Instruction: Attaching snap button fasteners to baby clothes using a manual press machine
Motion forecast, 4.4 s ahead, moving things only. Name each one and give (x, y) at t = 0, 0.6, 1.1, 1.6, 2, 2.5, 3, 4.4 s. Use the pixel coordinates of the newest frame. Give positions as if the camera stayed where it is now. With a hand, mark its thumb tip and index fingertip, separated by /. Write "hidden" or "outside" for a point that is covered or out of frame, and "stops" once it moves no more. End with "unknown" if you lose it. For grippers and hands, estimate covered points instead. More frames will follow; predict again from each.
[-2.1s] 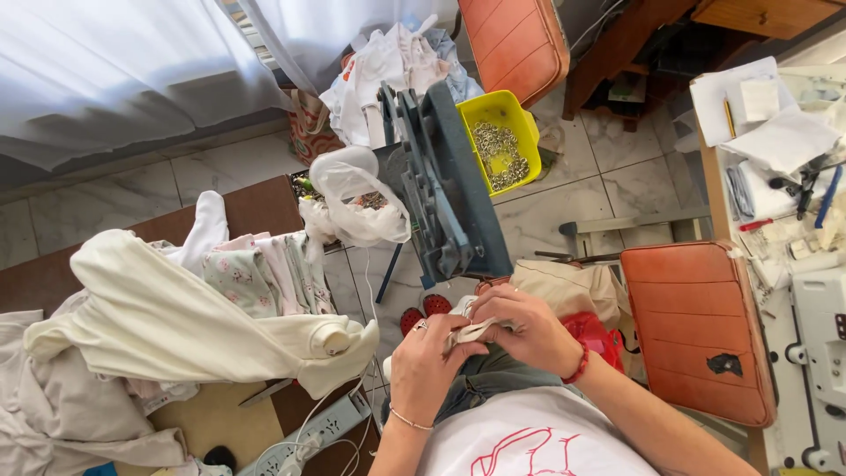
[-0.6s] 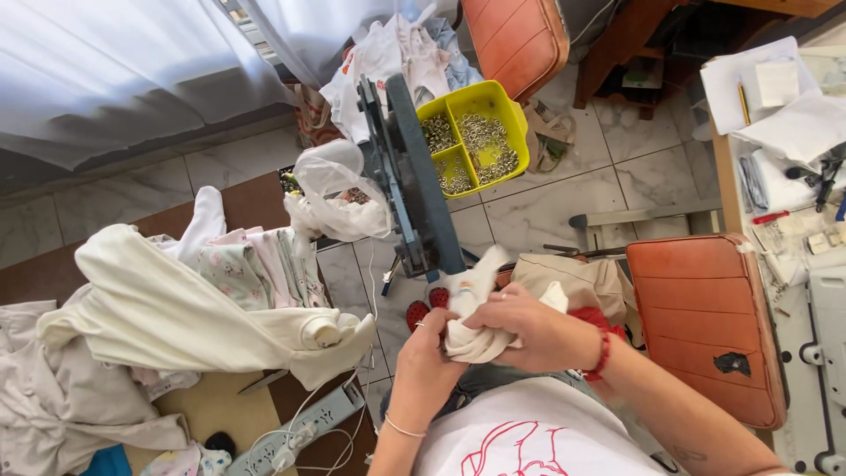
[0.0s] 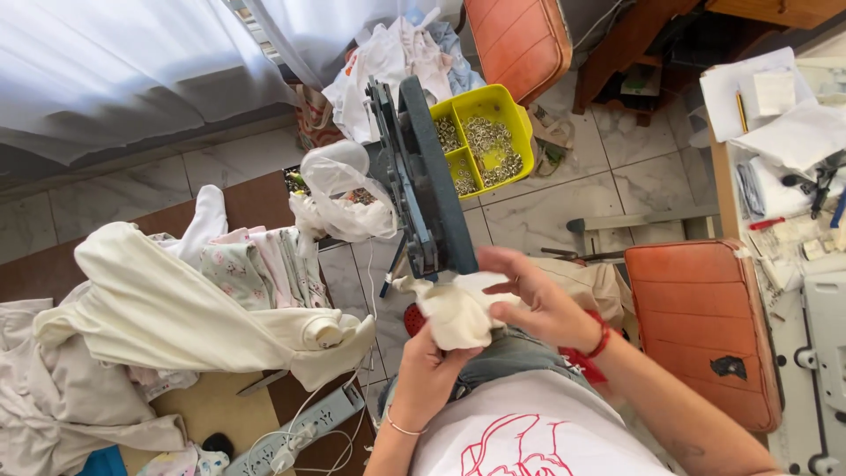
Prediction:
cream baby bodysuit with small print: (459, 309) (456, 309) (450, 330) (407, 324) stops
left hand: (477, 343)/(469, 323) (475, 367)/(445, 352) (475, 347)/(459, 355) (439, 349)/(437, 327) (438, 347)/(436, 325) (435, 346)/(435, 332) (435, 352)/(435, 337) (444, 353)/(441, 336)
right hand: (491, 311)/(472, 273) (469, 328)/(492, 325) (463, 177)/(470, 185) (459, 170)/(455, 171) (456, 175)/(453, 168) (461, 186)/(465, 189) (430, 182)/(436, 175) (445, 237)/(439, 223)

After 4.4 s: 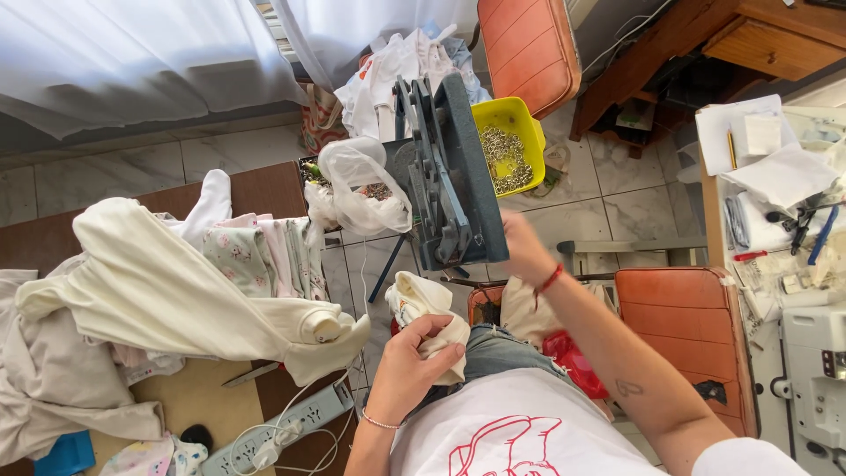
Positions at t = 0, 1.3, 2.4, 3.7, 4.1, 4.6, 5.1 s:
cream baby bodysuit with small print: (427, 315) (416, 315) (427, 279) (433, 283) (428, 294) (433, 299) (435, 288)
left hand: (459, 347)/(456, 331) (454, 345)/(453, 325) (423, 261)/(421, 266) (430, 272)/(426, 269) (449, 302)/(430, 316) (453, 301)/(443, 310) (458, 302)/(449, 309)
right hand: (466, 236)/(460, 222) (443, 255)/(439, 254) (456, 259)/(455, 259) (475, 278)/(473, 275) (489, 176)/(494, 182) (491, 170)/(486, 176) (453, 223)/(452, 226)

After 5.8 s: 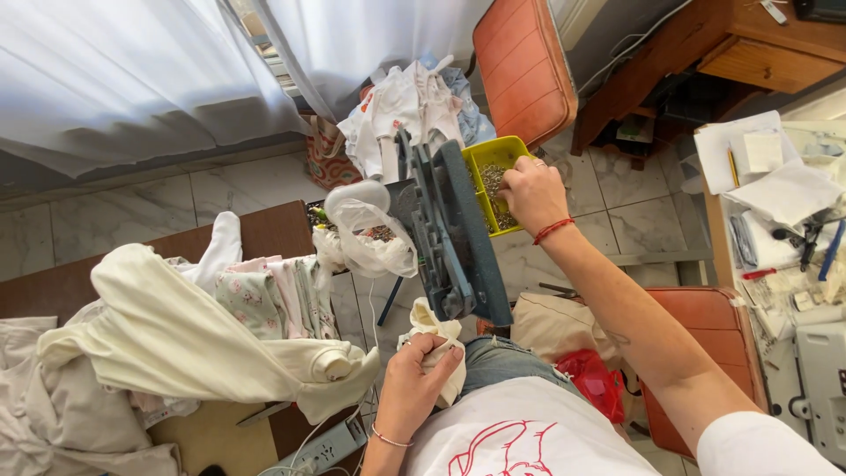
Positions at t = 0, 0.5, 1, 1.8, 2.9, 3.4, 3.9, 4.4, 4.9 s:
cream baby bodysuit with small print: (438, 344) (424, 333) (417, 343) (414, 345) (438, 359) (451, 354) (446, 321) (432, 301) (409, 304)
left hand: (457, 350)/(450, 358) (454, 357)/(446, 362) (448, 360)/(442, 366) (451, 383)/(443, 384) (462, 384)/(453, 370) (460, 362)/(455, 362) (425, 303)/(426, 309) stops
right hand: (500, 190)/(507, 191) (503, 190)/(507, 193) (475, 287)/(459, 274) (467, 322)/(455, 315) (489, 391)/(470, 372) (477, 365)/(475, 361) (476, 293)/(463, 286) (461, 293)/(452, 284) (446, 300)/(445, 292)

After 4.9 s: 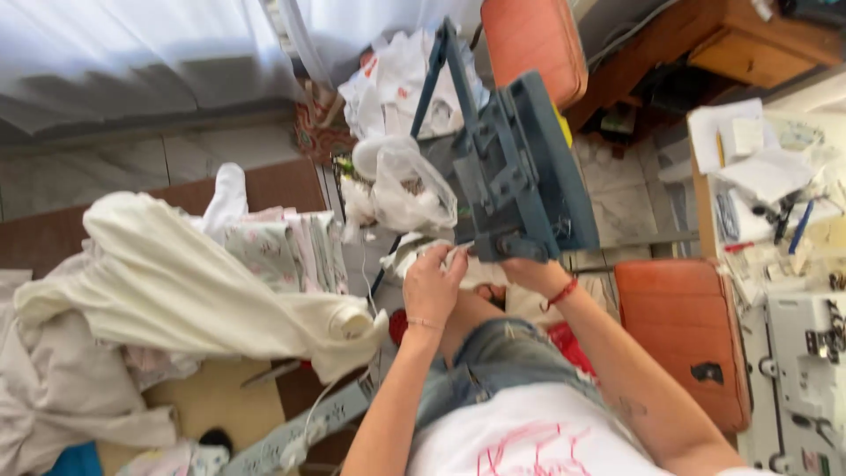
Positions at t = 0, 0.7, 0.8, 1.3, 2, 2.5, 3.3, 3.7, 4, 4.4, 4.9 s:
cream baby bodysuit with small print: (443, 258) (469, 297) (463, 300) (475, 323) (469, 293) (477, 297) (464, 308) (459, 319) (454, 329) (440, 319) (488, 321)
left hand: (464, 253)/(457, 257) (398, 336)/(397, 306) (398, 329)/(370, 322) (458, 320)/(452, 316) (497, 326)/(474, 322) (487, 322)/(477, 321) (492, 352)/(486, 362) (477, 364)/(474, 372) (452, 385)/(446, 392) (389, 365)/(370, 381) (475, 306)/(466, 315)
right hand: (482, 253)/(480, 246) (530, 278)/(526, 274) (532, 281)/(526, 266) (494, 303)/(487, 304) (489, 296)/(486, 297) (494, 293)/(491, 290) (468, 307)/(467, 303) (466, 315)/(462, 304) (483, 288)/(472, 289) (471, 291)/(461, 298) (483, 299)/(478, 304)

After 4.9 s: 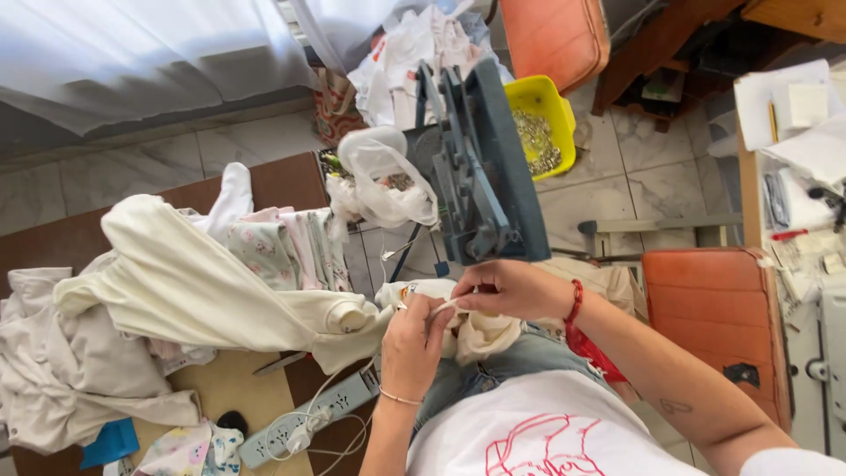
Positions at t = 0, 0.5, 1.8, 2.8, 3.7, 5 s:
cream baby bodysuit with small print: (463, 324) (490, 297) (474, 289) (472, 285) (470, 291) (460, 295)
left hand: (448, 308)/(440, 317) (476, 310)/(476, 322) (471, 313)/(471, 320) (472, 310)/(470, 316) (470, 314)/(470, 319) (464, 311)/(470, 311)
right hand: (457, 301)/(455, 304) (516, 219)/(516, 217) (495, 188)/(496, 187) (498, 160)/(511, 167) (489, 161)/(496, 155) (491, 271)/(482, 258)

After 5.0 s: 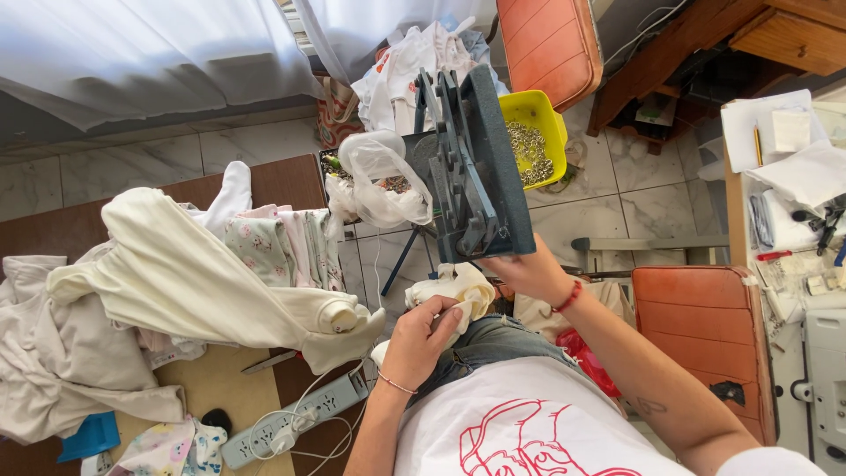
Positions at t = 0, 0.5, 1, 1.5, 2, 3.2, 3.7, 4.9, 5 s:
cream baby bodysuit with small print: (452, 296) (451, 298) (433, 280) (422, 272) (413, 272) (477, 294) (473, 294) stops
left hand: (456, 312)/(461, 312) (448, 269)/(449, 274) (442, 250)/(438, 256) (440, 251)/(439, 259) (441, 260)/(439, 263) (476, 306)/(470, 307) stops
right hand: (483, 274)/(475, 262) (478, 262)/(471, 254) (469, 249)/(468, 239) (482, 256)/(488, 246) (467, 261)/(471, 250) (488, 176)/(489, 172) (490, 250)/(494, 246) (528, 150)/(533, 154) (531, 150)/(534, 151)

